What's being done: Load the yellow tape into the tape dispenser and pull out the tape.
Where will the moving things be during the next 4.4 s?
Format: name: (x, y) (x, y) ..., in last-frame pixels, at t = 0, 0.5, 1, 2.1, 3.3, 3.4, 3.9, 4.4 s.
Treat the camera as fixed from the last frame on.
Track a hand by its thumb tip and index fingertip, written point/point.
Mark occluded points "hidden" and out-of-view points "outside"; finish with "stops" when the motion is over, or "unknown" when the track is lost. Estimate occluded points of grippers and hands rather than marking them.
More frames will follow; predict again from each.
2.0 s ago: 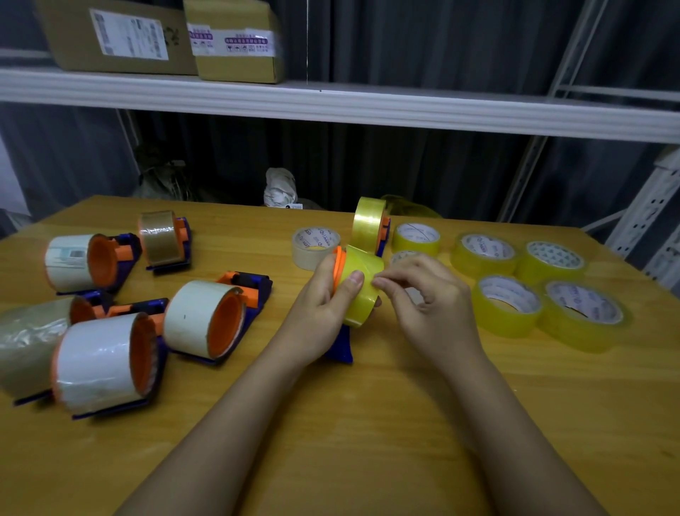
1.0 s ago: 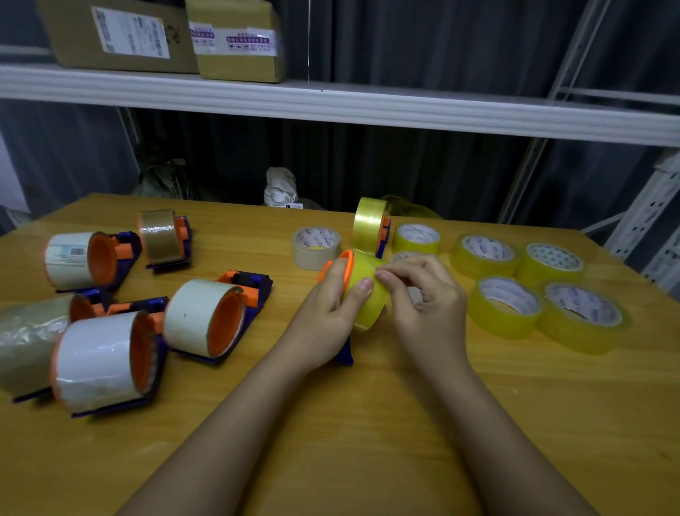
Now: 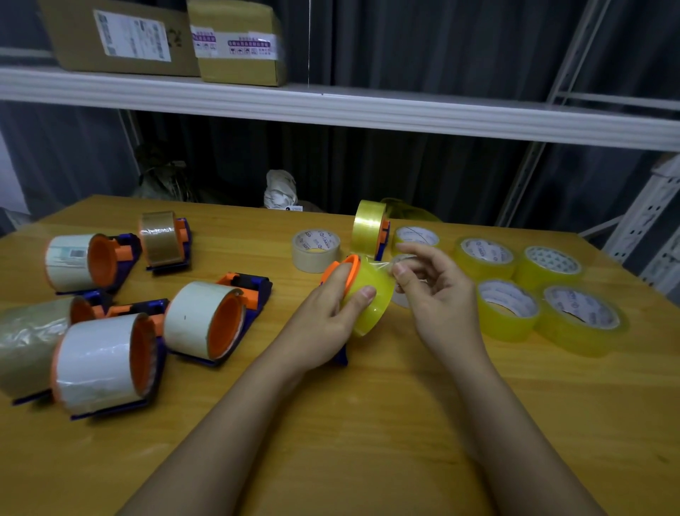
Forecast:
left hand: (377, 286)/(364, 252) (377, 282)/(364, 250) (375, 280)/(374, 256) (384, 285)/(386, 266) (361, 295)/(374, 283) (353, 299)/(373, 284) (375, 289)/(377, 283) (378, 279)/(386, 283)
right hand: (398, 263)/(394, 247) (392, 264)/(381, 257) (439, 244)/(421, 235) (390, 266)/(390, 264) (411, 254)/(405, 249) (409, 255)/(401, 249) (404, 256)/(395, 251) (398, 260)/(403, 222)

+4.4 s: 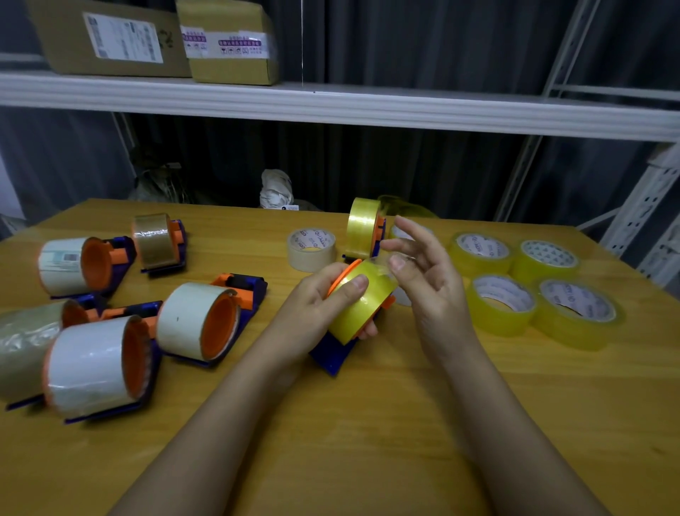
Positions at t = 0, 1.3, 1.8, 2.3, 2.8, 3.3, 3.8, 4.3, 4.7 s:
orange and blue tape dispenser with yellow tape: (355, 306) (339, 292) (349, 296) (347, 305) (341, 304) (337, 305) stops
left hand: (369, 276)/(378, 280) (339, 255)/(343, 272) (353, 264)/(368, 268) (353, 274)/(363, 289) (356, 265)/(360, 279) (349, 260)/(352, 277) (345, 258)/(351, 272) stops
right hand: (388, 257)/(393, 218) (359, 278)/(357, 272) (396, 252)/(390, 256) (408, 247)/(398, 250) (431, 225)/(420, 227) (395, 265)/(395, 259) (393, 302)/(380, 259) (381, 296)/(393, 235) (389, 277)/(381, 278)

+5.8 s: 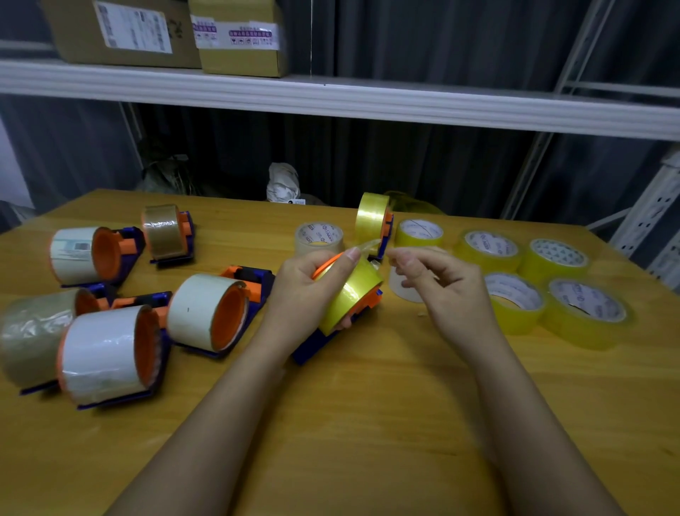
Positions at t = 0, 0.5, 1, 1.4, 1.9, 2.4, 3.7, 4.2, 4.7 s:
orange and blue tape dispenser with yellow tape: (345, 297) (350, 297) (350, 296) (350, 296) (351, 297) (354, 293) (356, 284) (361, 289) (369, 286)
left hand: (357, 253)/(362, 272) (366, 258)/(364, 276) (366, 260)/(367, 271) (364, 255)/(368, 267) (365, 257)/(369, 271) (364, 255)/(369, 276) (361, 253)/(367, 263) (365, 254)/(358, 277) (376, 261)/(389, 262)
right hand: (398, 251)/(385, 249) (386, 259)/(385, 267) (381, 260)/(384, 237) (379, 261)/(374, 255) (369, 264)/(365, 251) (393, 251)/(388, 245) (387, 250)/(386, 240) (402, 248)/(396, 243) (415, 239)/(404, 237)

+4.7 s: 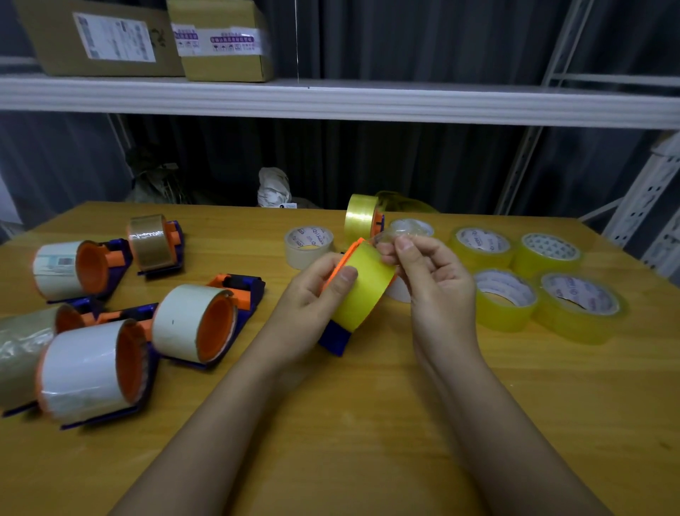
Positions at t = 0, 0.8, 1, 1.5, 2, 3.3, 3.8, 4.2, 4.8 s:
orange and blue tape dispenser with yellow tape: (355, 291) (351, 291) (352, 288) (345, 289) (354, 285) (317, 295) stops
left hand: (360, 265)/(374, 266) (359, 278)/(366, 250) (361, 280)/(368, 250) (359, 273)/(370, 261) (366, 282)/(376, 259) (314, 265)/(322, 282) stops
right hand: (401, 241)/(389, 239) (390, 246)/(383, 242) (398, 244)/(393, 239) (388, 253)/(383, 250) (427, 242)/(421, 242) (422, 288)/(405, 277) (417, 288)/(403, 257) (398, 278)/(411, 288) (408, 290)/(399, 286)

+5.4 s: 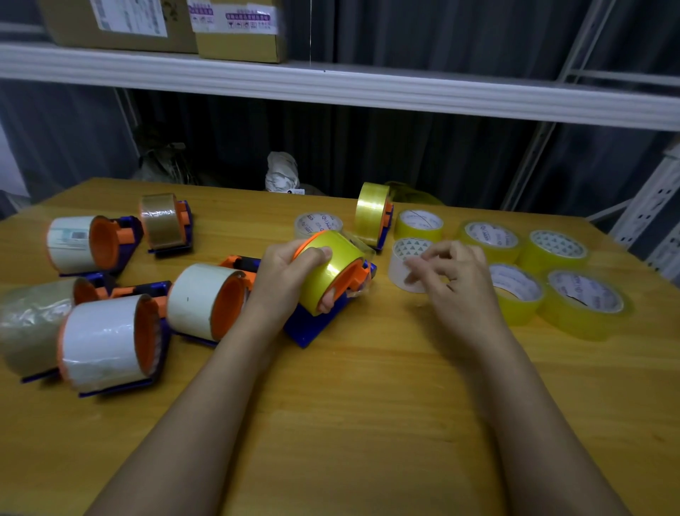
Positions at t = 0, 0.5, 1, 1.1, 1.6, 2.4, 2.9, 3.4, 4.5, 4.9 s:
orange and blue tape dispenser with yellow tape: (330, 279) (331, 280) (333, 281) (336, 283) (341, 290) (342, 292) (351, 296) (344, 302) (348, 284) (343, 270)
left hand: (327, 248)/(336, 265) (327, 248)/(338, 262) (328, 251)/(339, 269) (336, 251)/(346, 273) (344, 265)/(348, 287) (348, 272)/(344, 292) (359, 282)/(353, 300) (334, 262)/(356, 271) (361, 252)/(339, 274) (339, 246)/(324, 272)
right hand: (403, 265)/(404, 275) (410, 275)/(423, 270) (421, 263)/(393, 245) (410, 258)/(386, 243) (383, 272)/(378, 282) (413, 254)/(400, 245) (430, 247)/(431, 226) (427, 247)/(430, 232) (416, 254)/(422, 239) (441, 252)/(447, 237)

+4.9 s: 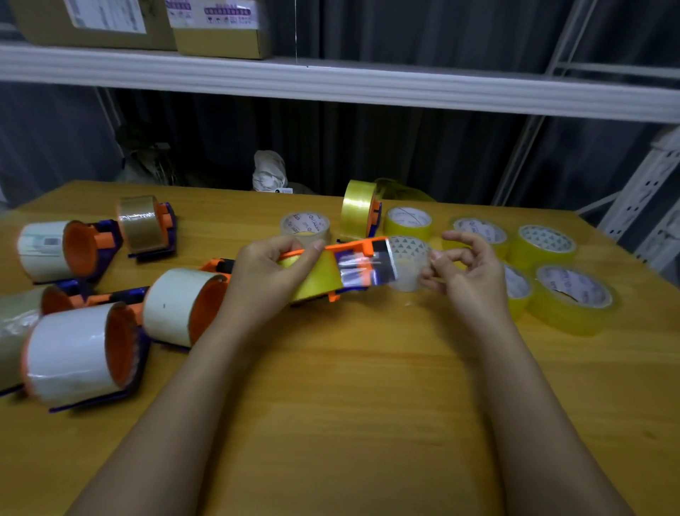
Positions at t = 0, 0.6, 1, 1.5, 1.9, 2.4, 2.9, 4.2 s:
orange and blue tape dispenser with yellow tape: (327, 270) (324, 271) (327, 279) (336, 288) (334, 285) (322, 278) stops
left hand: (322, 246)/(307, 273) (312, 241)/(300, 271) (317, 249)/(300, 277) (322, 254)/(309, 282) (320, 248)/(306, 281) (305, 237)/(297, 271) stops
right hand: (427, 250)/(433, 233) (427, 245)/(443, 219) (429, 241)/(461, 206) (430, 234)/(477, 197) (434, 233)/(483, 195) (429, 239)/(478, 204) (454, 231)/(455, 219) (418, 245)/(409, 252)

